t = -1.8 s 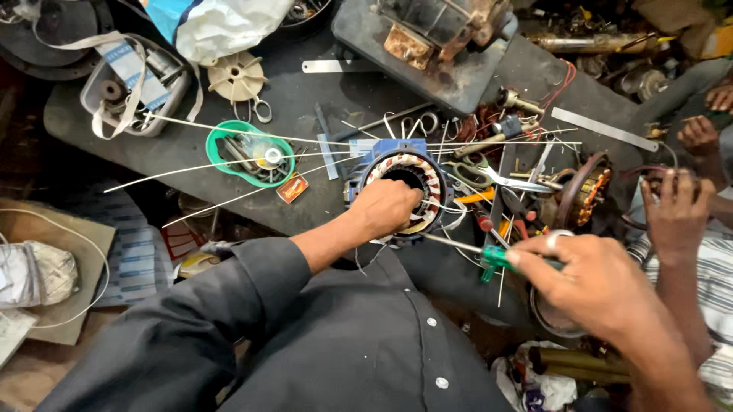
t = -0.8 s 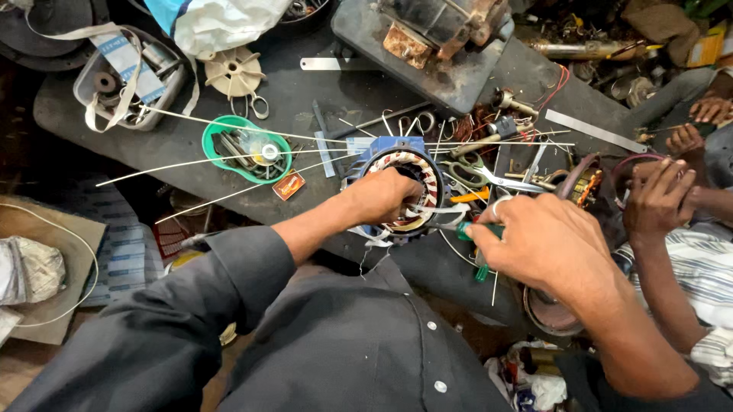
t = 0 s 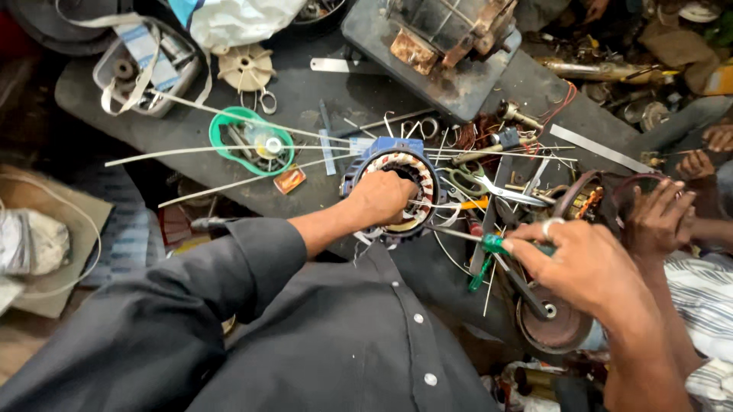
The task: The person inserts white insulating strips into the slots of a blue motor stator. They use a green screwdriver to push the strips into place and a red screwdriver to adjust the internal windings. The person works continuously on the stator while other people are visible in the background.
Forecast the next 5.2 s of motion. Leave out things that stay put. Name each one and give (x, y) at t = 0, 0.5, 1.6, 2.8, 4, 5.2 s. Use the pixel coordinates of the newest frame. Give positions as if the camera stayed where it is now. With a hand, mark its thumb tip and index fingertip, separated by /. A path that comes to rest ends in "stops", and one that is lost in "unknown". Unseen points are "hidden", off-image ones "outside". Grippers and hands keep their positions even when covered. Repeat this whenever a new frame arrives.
green-handled screwdriver: (487, 241) (500, 253) (472, 243) (472, 224) (448, 251) hidden
white insulating tape strip: (433, 207) (432, 213) (429, 220) (432, 212) (444, 200) (408, 209)
blue motor stator: (393, 190) (396, 190) (399, 189) (401, 185) (412, 199) (395, 177)
left hand: (401, 211)/(405, 200) (399, 211)/(402, 202) (400, 217)/(409, 206) (404, 215)/(401, 212) (417, 207)/(424, 174) (395, 231)/(408, 186)
right hand: (508, 244)/(517, 240) (520, 259)/(520, 247) (486, 239)/(492, 233) (491, 231)/(487, 221) (460, 245)/(448, 231) (408, 246)/(407, 232)

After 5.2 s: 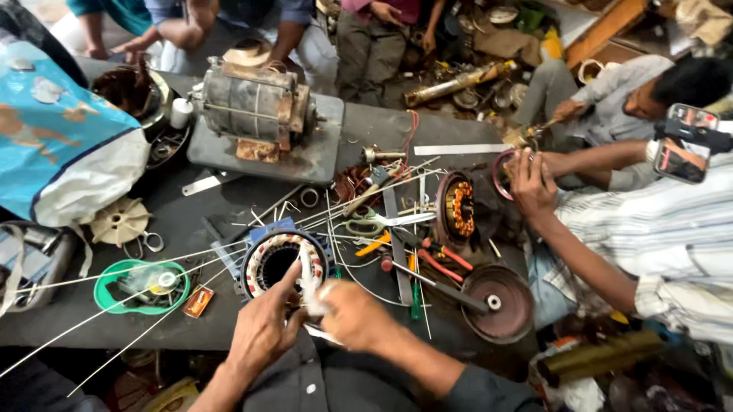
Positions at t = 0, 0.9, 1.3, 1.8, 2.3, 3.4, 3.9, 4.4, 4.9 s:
white insulating tape strip: (310, 284) (281, 309) (261, 328) (305, 305) (337, 243) (307, 258) (288, 267) (301, 269) (304, 314)
left hand: (304, 312)/(298, 265) (283, 312)/(298, 304) (221, 343)/(259, 304) (297, 306)/(319, 268) (354, 193)/(355, 163) (281, 315)/(289, 294) (287, 324)/(286, 304) (304, 334)/(291, 304) (301, 331)/(295, 300)
right hand: (325, 318)/(321, 304) (354, 329)/(345, 319) (376, 332)/(375, 333) (301, 316)/(290, 307) (304, 296)/(309, 292) (303, 281)/(308, 269) (316, 280)/(325, 271) (344, 309)/(348, 296) (340, 315)/(339, 334)

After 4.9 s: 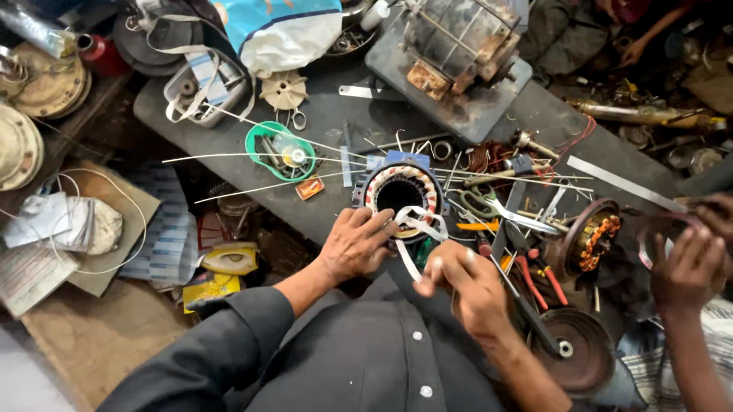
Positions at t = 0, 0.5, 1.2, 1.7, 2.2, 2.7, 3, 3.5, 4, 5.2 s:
white insulating tape strip: (412, 238) (435, 326) (460, 317) (486, 340) (412, 334) (398, 329) (400, 345) (416, 264) (400, 271) (398, 253)
left hand: (383, 256)/(395, 227) (385, 256)/(395, 228) (386, 255)/(388, 227) (381, 252)/(390, 223) (407, 274)/(392, 258) (411, 262)/(397, 263) (401, 294)/(411, 285) (407, 289)/(416, 281) (380, 250)/(391, 241) (380, 251)/(387, 244)
right hand: (445, 256)/(434, 271) (498, 323)/(482, 314) (610, 390)/(576, 397) (599, 329)/(600, 333) (649, 303)/(654, 293) (632, 304)/(636, 295) (562, 292)/(568, 282) (401, 276)/(398, 258) (410, 268)/(398, 255) (486, 278)/(503, 257)

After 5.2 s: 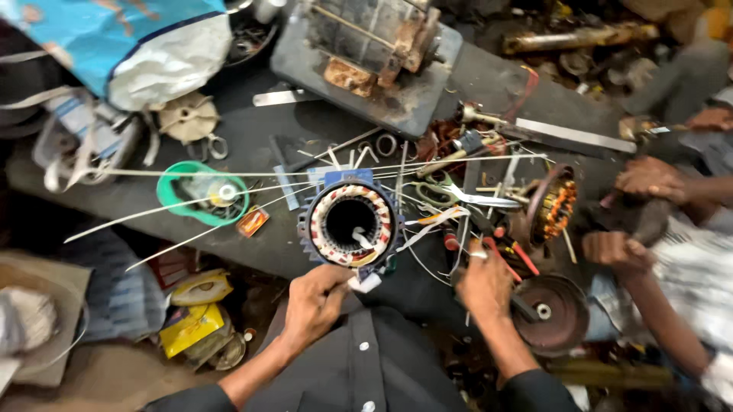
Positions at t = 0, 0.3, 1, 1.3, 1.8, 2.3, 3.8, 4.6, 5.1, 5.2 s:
white insulating tape strip: (364, 282) (349, 277) (362, 289) (362, 291) (367, 291) (355, 292) (353, 299) (354, 289) (356, 297) (360, 300)
red-headed mallet with black grip: (487, 277) (488, 261) (459, 276) (430, 277) (423, 274) (422, 274) (423, 280) (413, 263) (420, 269) (423, 262)
left hand: (344, 284)/(350, 275) (339, 279)/(346, 269) (353, 293)/(354, 283) (349, 298)/(352, 286) (349, 298)/(355, 285) (345, 299)/(349, 287) (341, 303)/(341, 292) (337, 300)/(343, 288) (341, 307)/(344, 295) (341, 307)/(344, 296)
right hand: (462, 269)/(474, 245) (483, 255)/(472, 235) (451, 288)/(431, 261) (411, 281)/(383, 254) (398, 261)/(381, 230) (391, 262)/(374, 236) (386, 267)/(370, 238) (388, 260)/(372, 231) (394, 269)/(374, 239) (402, 262)/(386, 232)

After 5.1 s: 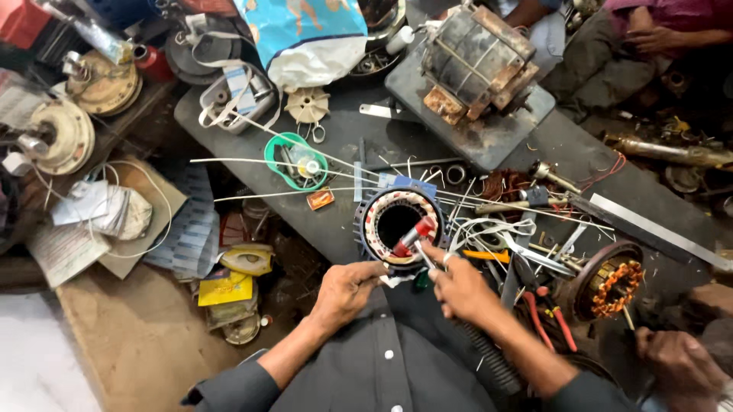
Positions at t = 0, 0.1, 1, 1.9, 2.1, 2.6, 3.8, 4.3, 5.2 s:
white insulating tape strip: (393, 280) (394, 285) (412, 272) hidden hidden hidden (406, 240) (421, 225) (421, 225)
red-headed mallet with black grip: (456, 298) (462, 293) (506, 278) stops
blue motor stator: (399, 225) (399, 225) (399, 225) (399, 224) (403, 217) (408, 211) (404, 198) (418, 207) (411, 206)
left hand: (377, 283)/(383, 274) (376, 285)/(382, 276) (405, 280)/(407, 278) (437, 242)/(437, 199) (440, 235)/(439, 193) (442, 235)/(447, 193) (390, 243)/(396, 232) (412, 220)/(414, 211) (407, 217)/(414, 212)
right hand: (435, 273)/(427, 242) (446, 270)/(439, 240) (410, 299)/(407, 262) (401, 276)/(402, 274) (403, 267)/(402, 265) (396, 266)/(395, 265) (399, 240)/(393, 235) (712, 268)/(732, 269) (494, 272)/(516, 266)

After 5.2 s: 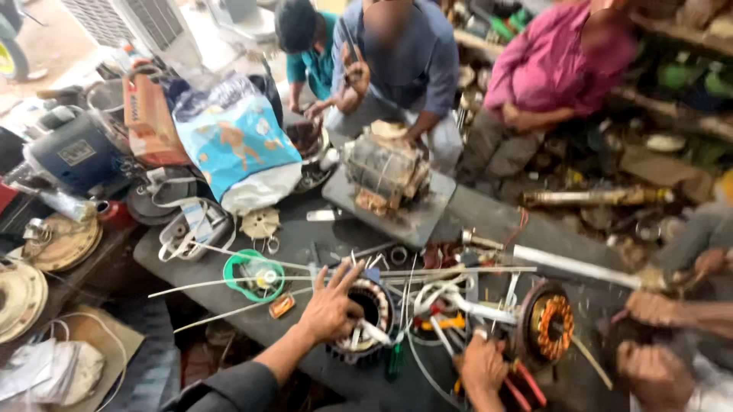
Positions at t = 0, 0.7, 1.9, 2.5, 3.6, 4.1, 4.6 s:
long flat dark metal blade: (474, 326) (486, 345) (385, 348) outside (387, 327) (456, 370) (453, 342)
left hand: (356, 330)/(361, 323) (359, 330)/(368, 323) (358, 332)/(367, 325) (360, 329)/(367, 325) (362, 335)/(366, 327) (362, 329)/(365, 325) (352, 314)/(356, 309)
right hand: (462, 361)/(479, 347) (499, 325)/(513, 312) (367, 345)/(372, 351) (347, 364)/(334, 371) (386, 329)/(387, 357) (448, 367)/(454, 380) (394, 398)/(394, 383)

